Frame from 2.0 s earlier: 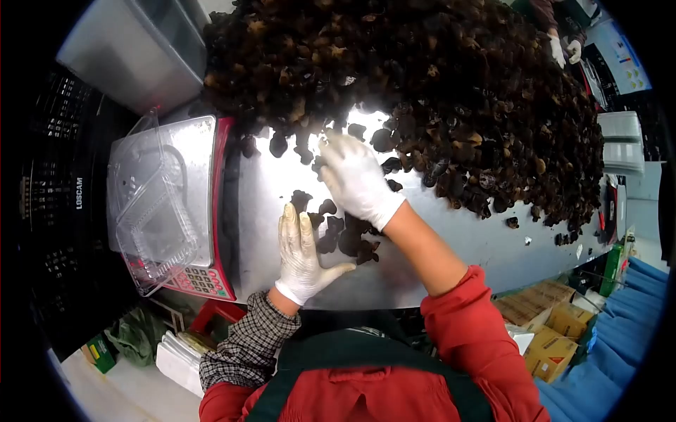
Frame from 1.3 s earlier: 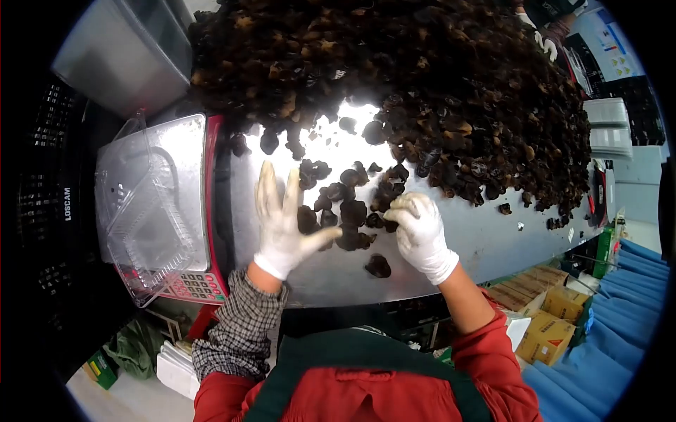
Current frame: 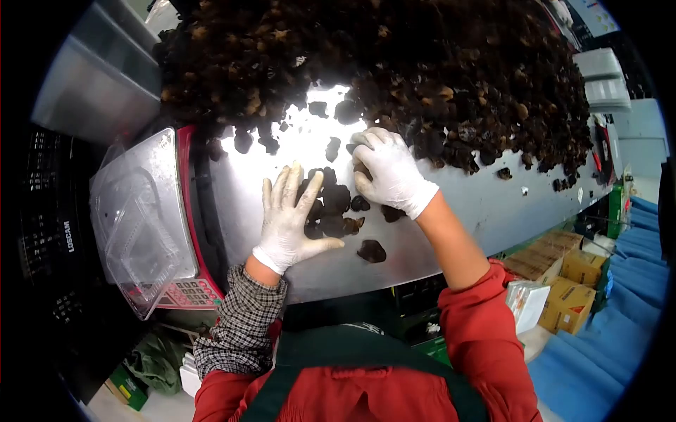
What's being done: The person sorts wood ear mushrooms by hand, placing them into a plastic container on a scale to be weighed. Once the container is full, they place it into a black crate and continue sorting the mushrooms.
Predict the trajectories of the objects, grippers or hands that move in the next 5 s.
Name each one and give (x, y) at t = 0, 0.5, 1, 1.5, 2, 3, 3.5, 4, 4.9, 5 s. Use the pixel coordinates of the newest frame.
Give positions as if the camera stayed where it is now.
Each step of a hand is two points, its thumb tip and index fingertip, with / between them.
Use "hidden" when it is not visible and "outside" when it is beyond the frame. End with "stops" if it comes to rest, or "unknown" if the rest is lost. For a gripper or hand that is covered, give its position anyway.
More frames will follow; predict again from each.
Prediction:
handful of dark wood ear mushrooms: (331, 207) (331, 213) (331, 213) (358, 218) (344, 217) (355, 220) (364, 222) (369, 168) (139, 250) (139, 252)
left hand: (338, 244)/(320, 175) (337, 259)/(318, 191) (334, 256)/(311, 186) (354, 266)/(343, 191) (345, 271)/(307, 200) (348, 263)/(318, 198) (357, 259)/(367, 177) (369, 186)/(369, 171) (125, 282)/(84, 264) (188, 298)/(147, 266)
right hand: (361, 170)/(362, 161) (374, 231)/(368, 220) (485, 284)/(495, 265) (394, 222)/(410, 177) (367, 154)/(361, 147) (400, 229)/(409, 167) (378, 259)/(375, 193) (373, 196)/(368, 160) (236, 203)/(221, 178) (327, 174)/(316, 155)

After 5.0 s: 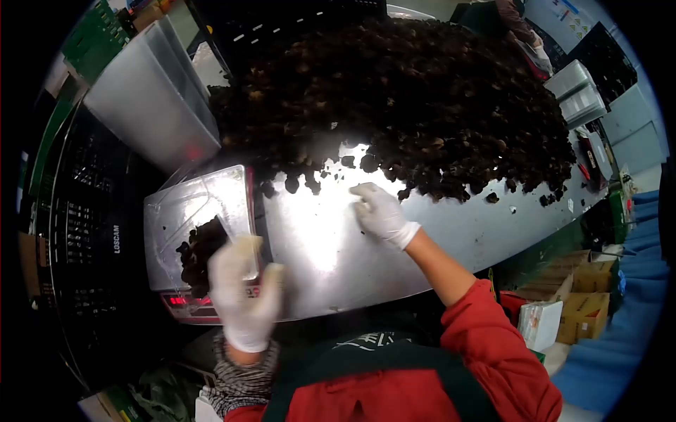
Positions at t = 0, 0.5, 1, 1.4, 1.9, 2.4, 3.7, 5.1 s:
left hand: (273, 268)/(250, 238) (356, 229)/(347, 211) (380, 193)/(376, 178) (406, 167)/(402, 144) (450, 241)/(449, 215) (420, 266)/(418, 226) (415, 258)/(411, 216) (401, 265)/(396, 222)
right hand: (360, 204)/(352, 191) (403, 197)/(398, 191) (420, 181)/(407, 161) (465, 183)/(457, 160) (481, 225)/(472, 204) (428, 260)/(421, 238) (454, 241)/(451, 227) (510, 287)/(514, 275)

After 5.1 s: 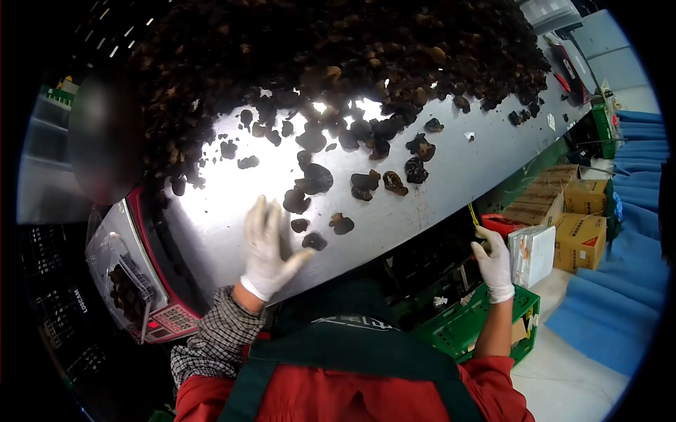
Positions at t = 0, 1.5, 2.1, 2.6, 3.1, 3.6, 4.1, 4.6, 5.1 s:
handful of dark wood ear mushrooms: hidden hidden (361, 150) (371, 143) (374, 152) (336, 66) (96, 287) (123, 288) (128, 288)
brown wood ear mushroom piece: (341, 224) (341, 224) (433, 190) hidden hidden hidden hidden hidden hidden
left hand: (307, 250)/(277, 203) (320, 252)/(307, 216) (318, 201)/(306, 164) (359, 169)/(337, 107) (366, 170)/(374, 130) (334, 74)/(341, 62) (99, 302)/(87, 288) (126, 313)/(106, 292) (81, 300)/(72, 287)
right hand: (476, 245)/(479, 228) (463, 244)/(466, 229) (428, 198)/(435, 179) (393, 178)/(424, 119) (384, 166)/(375, 126) (351, 74)/(335, 49) (96, 310)/(80, 283) (118, 304)/(92, 282) (76, 306)/(60, 278)

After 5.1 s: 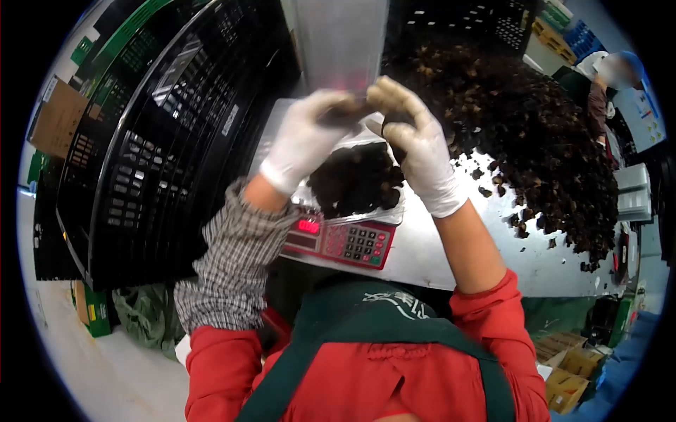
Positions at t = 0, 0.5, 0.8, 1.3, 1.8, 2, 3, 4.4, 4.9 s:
handful of dark wood ear mushrooms: (349, 190) (349, 190) (349, 190) (349, 190) (349, 190) (349, 190) (342, 176) hidden hidden
handful of dark wood ear mushrooms: (357, 177) (357, 177) (357, 177) (357, 177) (357, 177) (357, 177) (346, 170) hidden hidden
small clump of wood ear mushrooms: (395, 132) (436, 117) hidden hidden hidden hidden hidden hidden hidden
dark wood ear mushroom piece: hidden hidden (402, 168) (407, 168) (496, 260) hidden hidden hidden hidden
left hand: (346, 124)/(358, 104) (398, 84)/(397, 48) (315, 149)/(317, 123) (290, 185)/(291, 168) (252, 148)/(254, 129) (239, 161)/(243, 149) (298, 204)/(305, 203) unknown
right hand: (389, 126)/(380, 85) (440, 101)/(436, 84) (456, 69)/(472, 71) (412, 172)/(411, 169) (500, 253)/(497, 259) (512, 265)/(509, 265) (394, 202)/(389, 176) (194, 170)/(190, 46) (491, 160)/(484, 154)

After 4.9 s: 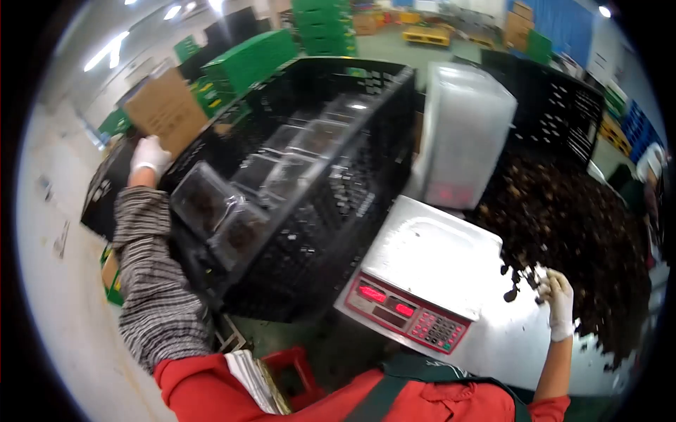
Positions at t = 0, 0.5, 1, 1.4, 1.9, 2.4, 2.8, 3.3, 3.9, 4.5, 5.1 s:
clear plastic clamshell container: hidden hidden (461, 39) (421, 252) (428, 260) stops
small bunch of wood ear mushrooms: (510, 294) (510, 294) (510, 294) (510, 294) (515, 293) (511, 317) (501, 325) (496, 331) (434, 281) stops
left hand: (164, 150)/(157, 146) (469, 85)/(465, 62) (452, 63)/(446, 58) (423, 297)/(425, 296) (523, 295)/(524, 282) (511, 306)/(515, 305) (501, 310)/(504, 310) (505, 331)/(507, 320) (442, 280)/(448, 256) (405, 283)/(399, 264) (541, 302)/(546, 290)
right hand: (551, 277)/(547, 272) (505, 355)/(504, 351) (532, 360)/(533, 356) (544, 285)/(545, 279) (551, 292)/(552, 291) (527, 313)/(527, 308) (523, 292)/(525, 285) (511, 274)/(510, 270) (518, 261)/(515, 267) (463, 272)/(461, 267) (545, 307)/(547, 299)

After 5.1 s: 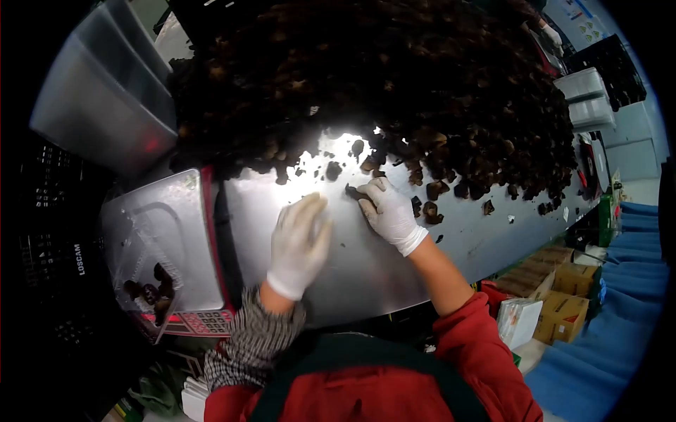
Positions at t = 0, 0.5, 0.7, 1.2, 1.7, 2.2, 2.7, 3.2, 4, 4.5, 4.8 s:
small bunch of wood ear mushrooms: hidden (336, 178) (357, 149) (344, 175) (337, 192) (326, 236) (287, 261) (132, 292) (141, 291) stops
left hand: (325, 222)/(321, 200) (347, 175)/(343, 158) (359, 153)/(358, 134) (357, 177)/(356, 169) (350, 187)/(344, 177) (315, 221)/(327, 221) (271, 242)/(286, 248) (123, 302)/(126, 296) (298, 202)/(286, 183) (277, 176)/(271, 164) (282, 193)/(272, 183)
right hand: (365, 200)/(361, 187) (438, 145)/(437, 140) (462, 151)/(462, 142) (419, 135)/(417, 130) (387, 185)/(387, 176) (371, 195)/(371, 180) (339, 192)/(339, 156) (312, 184)/(303, 152) (322, 190)/(310, 159) (336, 150)/(328, 134) (340, 192)/(327, 175)

